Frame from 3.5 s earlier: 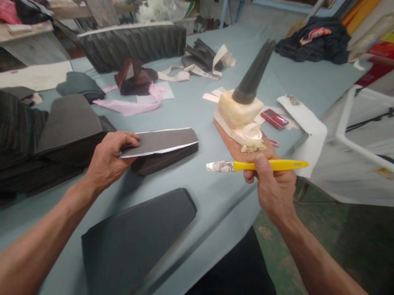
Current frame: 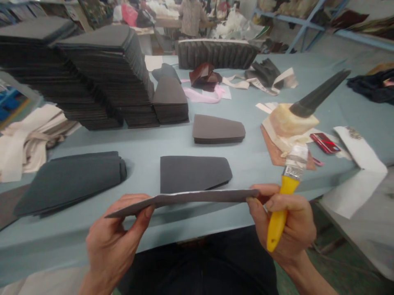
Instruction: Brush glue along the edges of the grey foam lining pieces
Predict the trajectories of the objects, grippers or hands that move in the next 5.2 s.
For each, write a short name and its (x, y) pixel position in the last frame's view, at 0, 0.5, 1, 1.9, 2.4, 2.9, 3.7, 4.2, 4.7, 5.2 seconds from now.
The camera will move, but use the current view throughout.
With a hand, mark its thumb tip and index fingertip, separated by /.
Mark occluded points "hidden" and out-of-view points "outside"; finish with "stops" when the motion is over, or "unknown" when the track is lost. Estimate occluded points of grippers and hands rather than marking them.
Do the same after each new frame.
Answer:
yellow-handled glue brush: (286, 195) (260, 157) (248, 157) (250, 160) (245, 159) (245, 161) (243, 162) stops
grey foam lining piece: (188, 198) (189, 162) (185, 162) (196, 166) (196, 168) (197, 170) stops
left hand: (150, 204)/(148, 203) (159, 164)/(155, 168) (154, 170)/(145, 163) (165, 172)/(164, 168) (165, 175)/(164, 170) (165, 177)/(166, 174) (167, 179)/(167, 178) (167, 180)/(167, 179) stops
right hand: (245, 198)/(265, 211) (234, 155)/(248, 155) (228, 155)/(236, 155) (232, 162)/(241, 162) (232, 164)/(238, 161) (231, 168)/(239, 162) (228, 166)/(238, 163) (226, 166)/(238, 164) (228, 166)/(237, 164) (226, 170)/(237, 163)

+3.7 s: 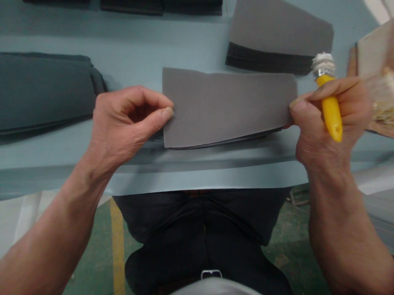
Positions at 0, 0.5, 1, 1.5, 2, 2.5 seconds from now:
left hand: (171, 113)/(172, 110) (172, 114)/(171, 113) (170, 112)/(169, 114) (172, 115)/(170, 117) (174, 117)/(171, 116) (177, 118)/(169, 113)

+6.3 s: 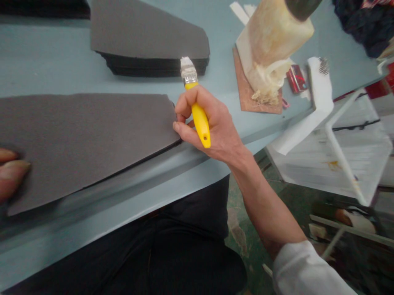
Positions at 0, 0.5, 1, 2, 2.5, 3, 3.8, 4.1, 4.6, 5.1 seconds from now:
yellow-handled glue brush: (195, 102) (195, 102) (199, 97) (178, 112) (179, 113) (174, 108) (128, 118) (127, 117) (125, 121) (129, 122)
grey foam lining piece: (86, 143) (85, 145) (99, 145) (98, 145) (106, 140) (98, 146) stops
right hand: (172, 128)/(178, 118) (176, 130)/(177, 119) (180, 127)/(173, 113) (158, 129)/(158, 125) (158, 129)/(159, 126) (151, 125)/(150, 123) (108, 139)/(104, 136) (103, 138)/(101, 131) (92, 148)/(94, 129) (99, 156)/(104, 134)

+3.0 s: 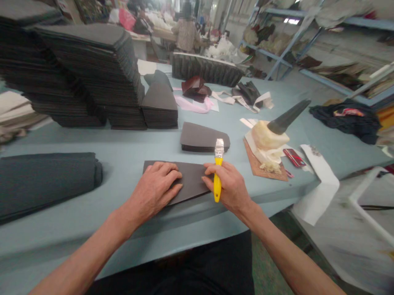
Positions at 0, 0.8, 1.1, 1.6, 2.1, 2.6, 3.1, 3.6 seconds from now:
yellow-handled glue brush: (218, 170) (194, 172) (194, 171) (192, 173) (193, 174) (196, 176) (194, 175) (191, 173)
left hand: (180, 184)/(180, 179) (178, 183)/(181, 174) (179, 183)/(180, 172) (178, 194)/(183, 169) (182, 201)/(181, 172) (188, 203)/(182, 174) (187, 205)/(178, 169) (186, 204)/(176, 168)
right hand: (204, 177)/(205, 176) (183, 180)/(182, 179) (182, 180)/(182, 176) (177, 184)/(179, 175) (177, 188)/(182, 178) (180, 191)/(183, 180) (180, 189)/(183, 179) (181, 186)/(180, 177)

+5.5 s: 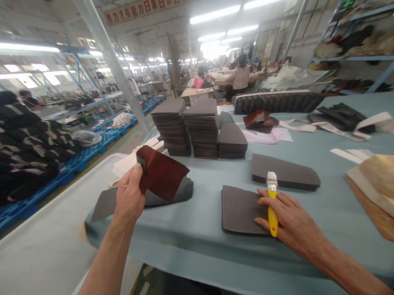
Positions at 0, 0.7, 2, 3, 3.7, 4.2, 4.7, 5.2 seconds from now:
yellow-handled glue brush: (272, 204) (267, 202) (283, 200) (302, 202) (305, 203) (311, 202) stops
red-brown leather piece with dark grey backing: (162, 174) (183, 192) hidden (257, 204) (249, 206) (253, 209) stops
left hand: (141, 163)/(148, 164) (166, 177)/(172, 176) unknown
right hand: (257, 213)/(260, 206) (247, 208)/(250, 204) (257, 197)/(262, 196) (279, 198)/(287, 196) (282, 201)/(289, 200) (287, 202)/(296, 199) stops

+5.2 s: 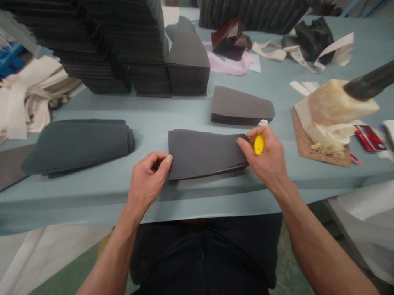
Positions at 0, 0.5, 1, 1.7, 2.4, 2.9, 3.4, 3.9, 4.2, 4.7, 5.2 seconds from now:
yellow-handled glue brush: (260, 139) (260, 139) (260, 139) (259, 139) (259, 139) (257, 139) (265, 138) (268, 142) (268, 144) stops
red-brown leather piece with dark grey backing: (206, 153) (206, 154) (206, 154) (206, 155) (210, 153) (208, 152) (210, 149) (212, 147) (213, 148) stops
left hand: (172, 158)/(171, 164) (171, 159)/(170, 165) (169, 160)/(169, 166) (166, 157)/(167, 161) (205, 159)/(203, 141) (206, 156)/(202, 137) (209, 155)/(202, 135) (219, 166)/(208, 133) (228, 171)/(206, 136) (225, 168)/(206, 136) (227, 167)/(204, 136)
right hand: (239, 141)/(247, 138) (239, 141)/(248, 138) (239, 141)/(248, 138) (239, 139)/(246, 138) (238, 139)/(246, 138) (238, 139)/(246, 138) (244, 138)/(250, 137) (248, 140)/(253, 140) (248, 143)/(254, 141) (244, 146)/(252, 143) (251, 148)/(252, 144)

